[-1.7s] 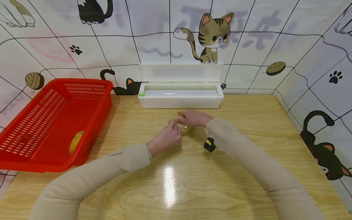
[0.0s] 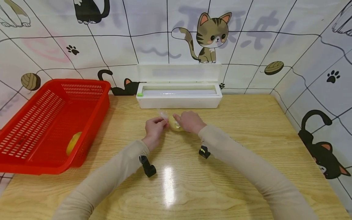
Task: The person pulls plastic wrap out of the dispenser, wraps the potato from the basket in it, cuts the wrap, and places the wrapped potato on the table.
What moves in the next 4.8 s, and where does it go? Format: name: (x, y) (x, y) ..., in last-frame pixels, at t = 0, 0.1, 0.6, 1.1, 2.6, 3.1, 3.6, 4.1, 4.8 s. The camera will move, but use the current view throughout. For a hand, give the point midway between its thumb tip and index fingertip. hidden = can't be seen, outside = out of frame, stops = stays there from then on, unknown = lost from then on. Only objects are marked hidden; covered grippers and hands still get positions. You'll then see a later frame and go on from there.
plastic-wrapped potato: (177, 125) (177, 125) (180, 121) (183, 122) (184, 121) (184, 124) (184, 124) (184, 124) (183, 121)
left hand: (170, 120) (170, 119) (172, 117) (179, 124) (190, 122) (187, 119) (186, 118) (184, 119) (185, 115)
right hand: (181, 121) (181, 121) (181, 115) (183, 113) (186, 116) (189, 115) (191, 116) (187, 119) (185, 122)

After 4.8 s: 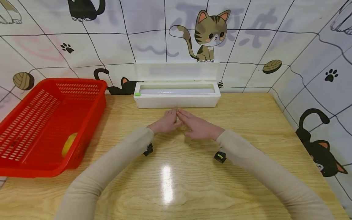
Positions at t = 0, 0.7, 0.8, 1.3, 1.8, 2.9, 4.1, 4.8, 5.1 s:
left hand: (183, 115) (187, 117) (188, 118) (185, 118) (182, 122) (187, 124) (185, 122) (178, 122) (179, 118)
right hand: (183, 122) (185, 122) (185, 122) (182, 118) (184, 120) (186, 127) (185, 124) (184, 129) (183, 129)

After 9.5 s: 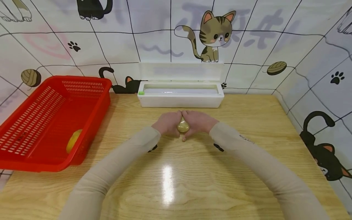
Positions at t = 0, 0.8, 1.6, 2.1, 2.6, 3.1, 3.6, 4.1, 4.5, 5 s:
plastic-wrapped potato: (183, 125) (181, 126) (235, 121) (260, 121) stops
left hand: (181, 127) (163, 121) (157, 118) (154, 116) (151, 102) (154, 96) (155, 95) (154, 94) (154, 95) (154, 92)
right hand: (184, 126) (180, 126) (231, 114) (257, 113) (254, 105) (217, 93) (214, 93) stops

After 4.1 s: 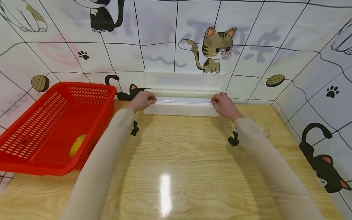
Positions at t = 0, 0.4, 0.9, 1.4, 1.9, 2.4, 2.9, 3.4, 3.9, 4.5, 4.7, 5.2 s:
clear plastic wrap sheet: (184, 101) (184, 100) (184, 101) (183, 99) (183, 99) (182, 96) (182, 95) (181, 92) (182, 88) (181, 82) (181, 81) (182, 76)
left hand: (158, 101) (157, 102) (158, 99) (157, 97) (155, 95) (154, 86) (153, 82) (151, 76) (150, 68) (148, 53) (147, 50) (146, 39)
right hand: (215, 103) (214, 102) (215, 102) (215, 99) (216, 99) (217, 96) (219, 91) (215, 89) (219, 81) (222, 64) (222, 62) (226, 52)

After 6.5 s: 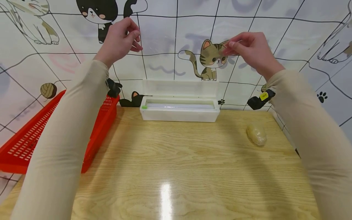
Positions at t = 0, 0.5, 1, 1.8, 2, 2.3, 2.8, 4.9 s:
bare yellow potato: (83, 148) (83, 148) (83, 148) (83, 148) (83, 148) (83, 148) (83, 148) (80, 113)
clear plastic wrap sheet: (181, 76) (181, 93) (185, 127) (180, 142) (180, 143) stops
left hand: (141, 34) (136, 71) (144, 146) (144, 176) (146, 176) (146, 176) (138, 178) (92, 115)
right hand: (230, 45) (239, 83) (235, 143) (216, 178) (215, 179) (215, 181) (215, 179) (212, 173)

